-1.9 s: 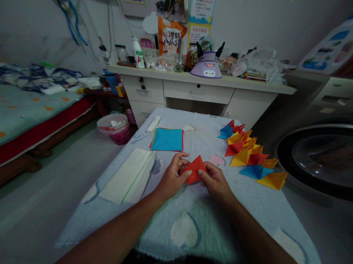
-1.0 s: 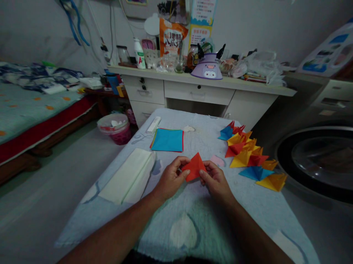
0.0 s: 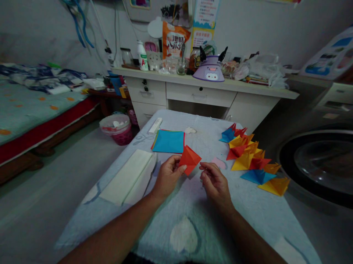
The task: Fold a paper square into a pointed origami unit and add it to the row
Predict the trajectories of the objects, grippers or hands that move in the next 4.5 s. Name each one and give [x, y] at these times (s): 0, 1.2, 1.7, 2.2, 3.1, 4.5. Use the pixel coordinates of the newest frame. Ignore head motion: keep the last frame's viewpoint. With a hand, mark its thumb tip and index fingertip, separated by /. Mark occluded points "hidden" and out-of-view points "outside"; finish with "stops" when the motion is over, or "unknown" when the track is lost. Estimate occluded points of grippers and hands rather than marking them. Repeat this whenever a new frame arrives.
left hand: [187, 166]/[186, 161] [185, 171]/[189, 167] [187, 171]/[190, 167] [188, 173]/[191, 169] [191, 174]/[195, 175] [192, 175]/[195, 176]
right hand: [203, 173]/[200, 165] [201, 177]/[197, 165] [200, 179]/[194, 170] [201, 176]/[195, 172] [199, 176]/[196, 175] [199, 176]/[197, 169]

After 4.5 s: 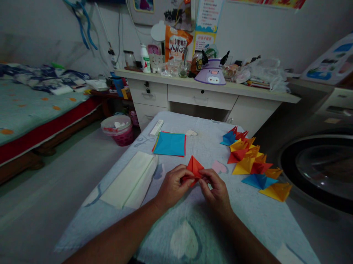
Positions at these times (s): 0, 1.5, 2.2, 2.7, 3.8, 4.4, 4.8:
red origami paper: [194, 169] [198, 180] [197, 188] [197, 191] [197, 188] [196, 176] [193, 172]
left hand: [193, 179]/[196, 180] [198, 186]/[195, 189] [198, 192]/[191, 195] [199, 192]/[193, 195] [198, 192]/[193, 194] [196, 182]/[193, 183] [193, 178]/[190, 162]
right hand: [201, 180]/[198, 173] [199, 181]/[201, 184] [200, 179]/[202, 186] [200, 179]/[201, 186] [200, 179]/[202, 183] [199, 179]/[198, 181] [199, 178]/[199, 176]

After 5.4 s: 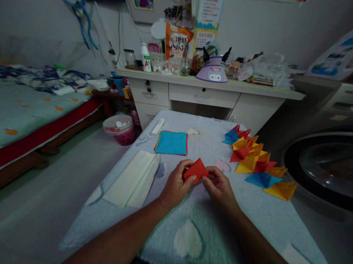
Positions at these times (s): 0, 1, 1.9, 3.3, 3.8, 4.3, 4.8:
red origami paper: [196, 171] [196, 171] [197, 174] [191, 162] [192, 163] [192, 164] [192, 167]
left hand: [194, 177]/[194, 164] [193, 178]/[194, 165] [195, 180]/[197, 176] [191, 169]/[191, 166] [193, 172]/[193, 171] [192, 174]/[192, 174] [191, 176]/[193, 175]
right hand: [202, 177]/[202, 175] [202, 181]/[201, 165] [204, 178]/[203, 173] [206, 177]/[203, 167] [204, 180]/[202, 166] [203, 182]/[201, 167] [201, 185]/[198, 169]

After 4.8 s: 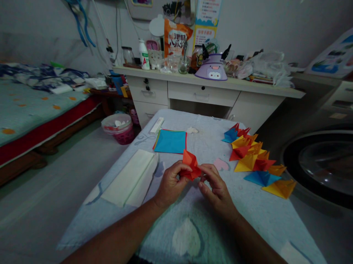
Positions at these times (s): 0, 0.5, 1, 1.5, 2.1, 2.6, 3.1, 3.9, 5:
red origami paper: [191, 166] [190, 168] [192, 168] [193, 170] [194, 173] [198, 182] [199, 186] stops
left hand: [190, 175]/[191, 174] [192, 176]/[191, 172] [196, 178]/[196, 177] [196, 180]/[196, 173] [197, 181]/[192, 160] [201, 186]/[201, 176] [204, 189]/[205, 187] [205, 191]/[206, 189] [204, 191]/[205, 195]
right hand: [200, 184]/[197, 168] [199, 185]/[194, 170] [202, 180]/[199, 173] [202, 178]/[199, 179] [206, 177]/[202, 174] [205, 176]/[201, 179] [205, 178]/[202, 179] [204, 179]/[204, 184] [204, 180]/[204, 185]

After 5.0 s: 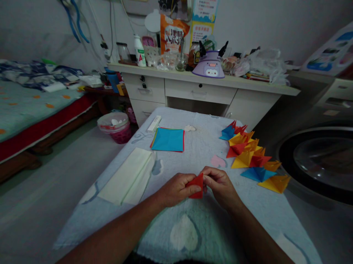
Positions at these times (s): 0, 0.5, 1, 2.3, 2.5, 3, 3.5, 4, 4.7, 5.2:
red origami paper: [196, 186] [196, 186] [196, 187] [196, 184] [196, 182] [196, 183] [196, 180] [194, 179] [190, 168] [195, 176]
left hand: [201, 188]/[202, 191] [201, 188]/[203, 192] [202, 189]/[204, 192] [199, 185]/[191, 191] [198, 184]/[189, 190] [197, 185]/[190, 191] [198, 182]/[190, 188] [193, 170]/[190, 176] [188, 164]/[188, 166] [191, 169]/[188, 163]
right hand: [201, 177]/[200, 182] [202, 177]/[199, 181] [203, 176]/[200, 181] [200, 174]/[203, 177] [197, 176]/[200, 180] [204, 170]/[205, 180] [199, 174]/[202, 179] [201, 174]/[205, 182] [201, 172]/[200, 179] [198, 172]/[198, 167]

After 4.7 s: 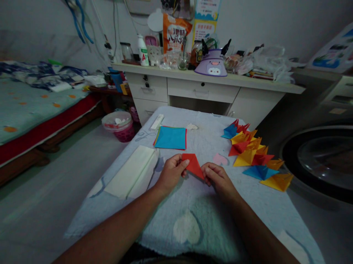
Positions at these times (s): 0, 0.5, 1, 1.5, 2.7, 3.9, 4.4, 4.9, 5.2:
red origami paper: [193, 165] [198, 173] [197, 172] [197, 173] [195, 172] stops
left hand: [191, 161]/[190, 163] [194, 165]/[191, 161] [191, 165]/[193, 164] [190, 166]/[194, 164] [192, 168]/[191, 159] [195, 175]/[197, 173] [194, 176]/[195, 175] [191, 173]/[196, 174] [193, 171]/[198, 173]
right hand: [203, 169]/[203, 176] [200, 169]/[201, 164] [202, 169]/[200, 164] [202, 169]/[200, 166] [201, 168]/[204, 169] [202, 175]/[194, 172] [202, 171]/[202, 172] [199, 172]/[200, 173] [197, 171]/[195, 170]

